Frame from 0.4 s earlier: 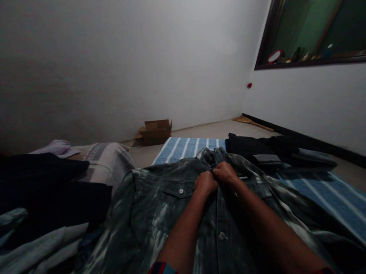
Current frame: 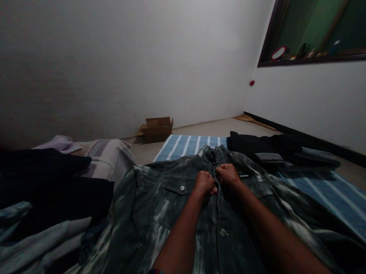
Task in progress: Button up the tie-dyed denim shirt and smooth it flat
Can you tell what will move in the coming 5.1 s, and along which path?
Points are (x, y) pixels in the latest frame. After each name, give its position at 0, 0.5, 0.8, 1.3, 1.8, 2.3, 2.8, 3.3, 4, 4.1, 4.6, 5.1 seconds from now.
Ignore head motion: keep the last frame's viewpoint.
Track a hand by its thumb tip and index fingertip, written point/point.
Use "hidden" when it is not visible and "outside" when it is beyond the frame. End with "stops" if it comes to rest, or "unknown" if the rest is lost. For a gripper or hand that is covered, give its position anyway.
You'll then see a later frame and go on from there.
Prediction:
left hand: (214, 182)/(216, 185) (217, 194)/(213, 186) (214, 188)/(215, 185) (214, 193)/(215, 190) (211, 191)/(214, 190) (210, 189)/(213, 190) (213, 194)/(214, 190) (213, 190)/(216, 190) (215, 190)/(217, 188) (216, 190)/(220, 188) (216, 190)/(216, 187) (219, 186)/(214, 186)
right hand: (218, 170)/(218, 175) (223, 172)/(223, 177) (228, 180)/(228, 185) (229, 182)/(227, 184) (229, 182)/(226, 184) stops

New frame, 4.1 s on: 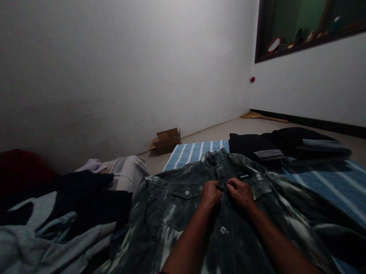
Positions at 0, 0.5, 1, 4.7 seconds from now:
right hand: (228, 184)/(227, 185) (229, 185)/(227, 186) (228, 184)/(227, 186) (221, 195)/(218, 193)

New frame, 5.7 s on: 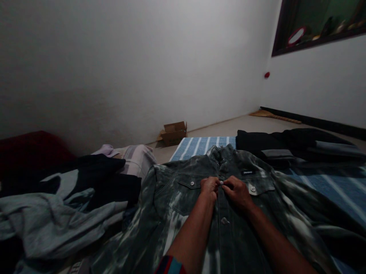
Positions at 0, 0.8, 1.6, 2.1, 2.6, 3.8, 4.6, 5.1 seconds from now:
left hand: (220, 183)/(215, 183) (219, 183)/(216, 181) (220, 184)/(218, 182) (218, 174)/(217, 177) unknown

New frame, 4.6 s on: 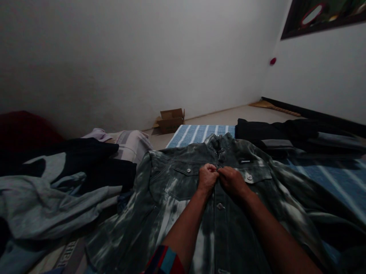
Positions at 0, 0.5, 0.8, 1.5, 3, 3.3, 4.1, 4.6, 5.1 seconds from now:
green tie-dyed denim shirt: (221, 209) (221, 210) (222, 210) (223, 211) (227, 213) stops
right hand: (221, 175)/(219, 176) (221, 175)/(220, 177) (221, 175)/(220, 178) (221, 175)/(220, 177) (222, 180)/(223, 183) stops

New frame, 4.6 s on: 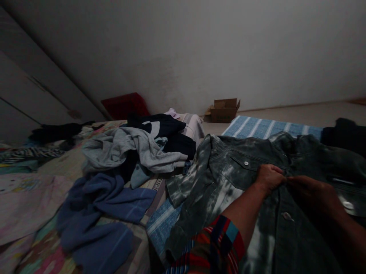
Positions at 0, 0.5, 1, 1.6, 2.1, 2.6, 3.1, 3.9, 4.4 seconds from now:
green tie-dyed denim shirt: (285, 218) (285, 218) (284, 217) (283, 215) (280, 211) (278, 209) (276, 207) (275, 204) (275, 207)
left hand: (287, 182)/(285, 175) (286, 182)/(286, 174) (290, 181)/(284, 173) (288, 181)/(283, 171) (283, 177)/(283, 169) (277, 174)/(279, 168) (278, 171)/(279, 168) (275, 168)/(277, 166) (277, 179)/(277, 175)

